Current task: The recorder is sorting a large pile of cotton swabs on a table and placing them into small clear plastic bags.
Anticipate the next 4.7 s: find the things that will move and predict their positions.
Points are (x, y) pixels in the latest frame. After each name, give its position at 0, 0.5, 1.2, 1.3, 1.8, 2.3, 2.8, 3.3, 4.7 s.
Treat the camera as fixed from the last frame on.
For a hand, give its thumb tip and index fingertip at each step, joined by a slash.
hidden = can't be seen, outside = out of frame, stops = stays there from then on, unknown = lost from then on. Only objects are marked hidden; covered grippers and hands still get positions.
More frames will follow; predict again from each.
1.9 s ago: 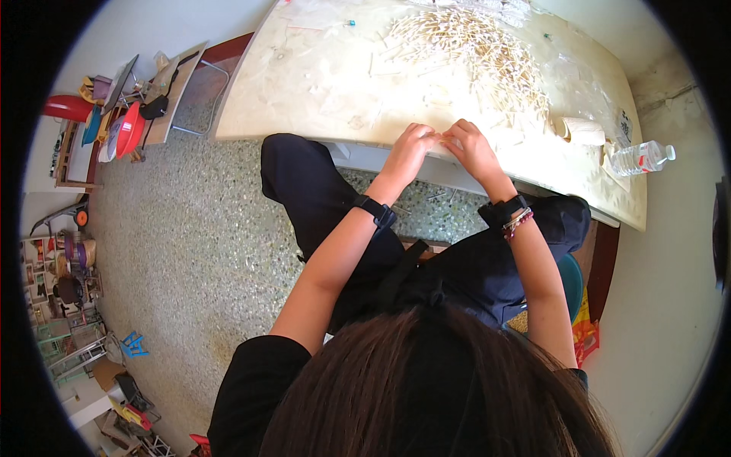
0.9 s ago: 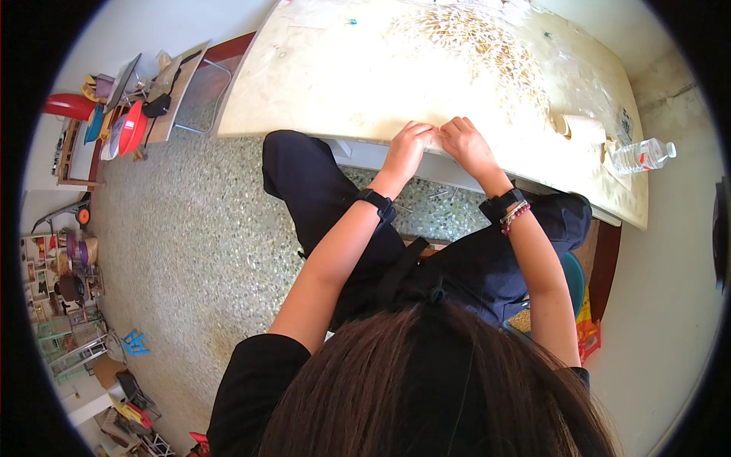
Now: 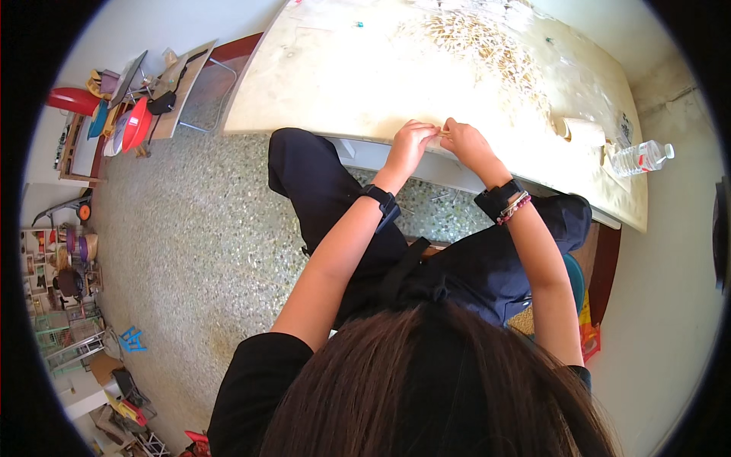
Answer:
small aligned bundle of cotton swabs: (441, 133) (448, 137) (454, 145) (456, 146) (447, 150) (454, 132) (457, 140) (459, 158) (456, 177)
left hand: (433, 136)/(438, 130) (440, 137)/(443, 130) (453, 130)/(443, 139) (455, 129)/(450, 145) (439, 109)/(468, 120) (462, 144)/(454, 138) (462, 145)/(455, 124) (456, 145)/(467, 131) (462, 161)/(454, 163)
right hand: (442, 138)/(449, 133) (448, 125)/(451, 148) (453, 133)/(456, 165) (456, 132)/(458, 167) (446, 140)/(449, 177) (469, 124)/(461, 159) (467, 131)/(466, 168) (459, 140)/(462, 175) (452, 163)/(461, 191)

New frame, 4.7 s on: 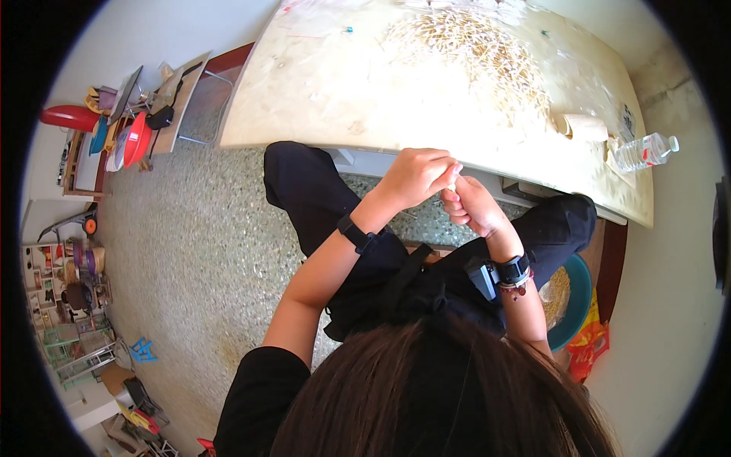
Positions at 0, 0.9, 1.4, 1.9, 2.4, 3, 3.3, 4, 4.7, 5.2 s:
small aligned bundle of cotton swabs: (452, 184) (443, 181) (441, 155) (453, 140) (446, 141) (454, 148) (452, 147) (440, 146) (399, 121) (399, 121)
left hand: (457, 168)/(450, 170) (381, 117)/(368, 111) (423, 142)/(416, 134) (443, 143)/(439, 132) (438, 147)/(442, 137) (440, 148)/(443, 142) (442, 149)/(445, 142) (432, 150)/(441, 136) (435, 148)/(441, 130) (434, 143)/(439, 134)
right hand: (447, 169)/(458, 199) (446, 171)/(453, 198) (451, 146)/(454, 166) (459, 131)/(468, 148) (448, 131)/(455, 137) (462, 153)/(463, 141) (463, 154)/(461, 146) (453, 150)/(453, 121) (436, 141)/(441, 104) (444, 142)/(448, 110)

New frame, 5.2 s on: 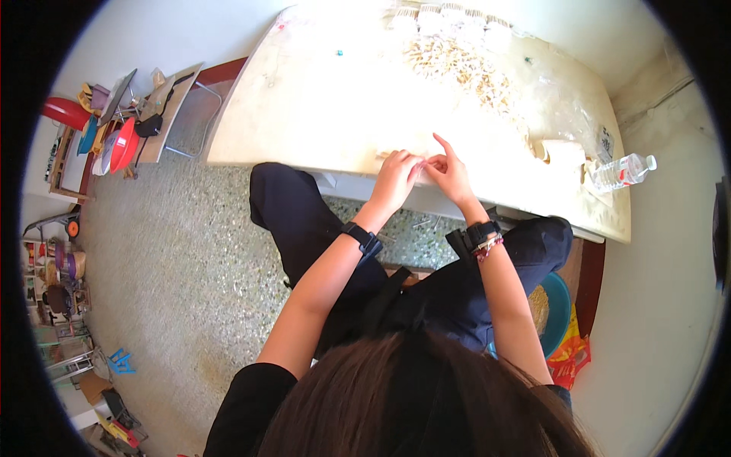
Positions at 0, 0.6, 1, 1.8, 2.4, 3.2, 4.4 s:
handful of loose cotton swabs: hidden hidden hidden (453, 55) (431, 22) (390, 26) (418, 155)
left hand: (417, 168)/(422, 159) (371, 130)/(373, 122) (428, 67)/(428, 58) (457, 65)/(448, 46) (437, 22)/(439, 18) (387, 19)/(388, 6) (391, 140)/(411, 135)
right hand: (426, 167)/(432, 135) (441, 166)/(440, 152) (439, 169)/(439, 159) (431, 174)/(430, 171) (436, 172)/(434, 171) (438, 167)/(436, 166) (443, 139)/(420, 138)

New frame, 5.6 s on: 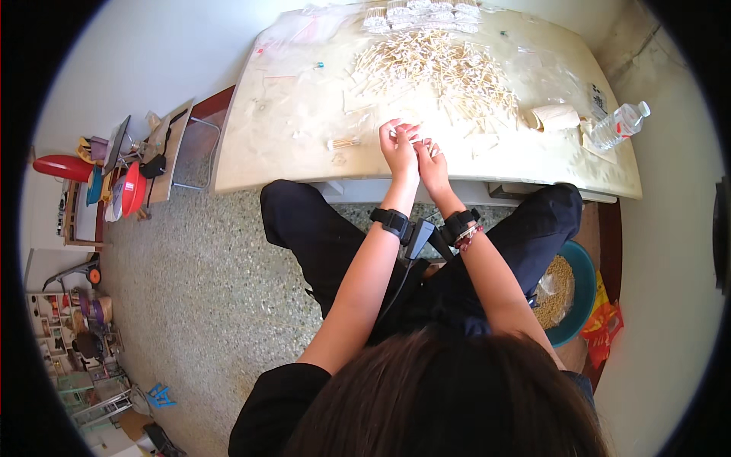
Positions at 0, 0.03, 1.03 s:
left hand: (400, 125)/(399, 119) (401, 125)/(399, 119) (416, 119)/(421, 118)

